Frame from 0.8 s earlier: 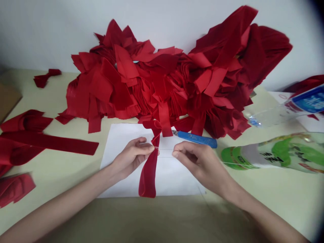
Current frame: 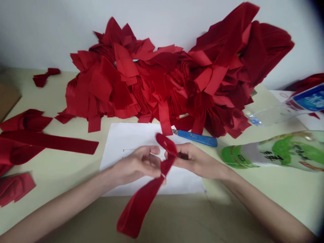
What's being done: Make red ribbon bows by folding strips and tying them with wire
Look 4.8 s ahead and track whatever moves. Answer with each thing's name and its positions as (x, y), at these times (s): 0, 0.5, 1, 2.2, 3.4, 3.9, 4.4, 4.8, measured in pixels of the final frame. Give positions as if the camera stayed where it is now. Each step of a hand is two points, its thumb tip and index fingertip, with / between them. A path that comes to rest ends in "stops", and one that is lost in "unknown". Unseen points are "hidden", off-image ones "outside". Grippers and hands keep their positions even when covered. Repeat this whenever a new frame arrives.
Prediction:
folded red ribbon bow: (162, 175) (157, 159) (163, 182) (160, 157) (154, 151) (152, 149) (151, 149) (150, 152)
blue utility knife: (196, 138) (196, 138) (196, 138) (196, 138) (196, 137) (202, 126) (175, 158) (181, 155)
green-labeled plastic bottle wound with thread: (276, 153) (274, 156) (275, 156) (270, 154) (267, 152) stops
left hand: (161, 176)/(159, 160) (156, 156)/(146, 144) (162, 182)/(160, 162) (161, 154)/(159, 149) (155, 147)/(161, 150) (154, 145)/(159, 150) (154, 145)/(156, 152) (155, 147)/(156, 154)
right hand: (167, 161)/(171, 168) (171, 163)/(168, 167) (169, 162)/(169, 170) (162, 152)/(163, 161) (185, 134)/(183, 128) (204, 137)/(197, 126) (168, 161)/(169, 166) (172, 155)/(173, 160)

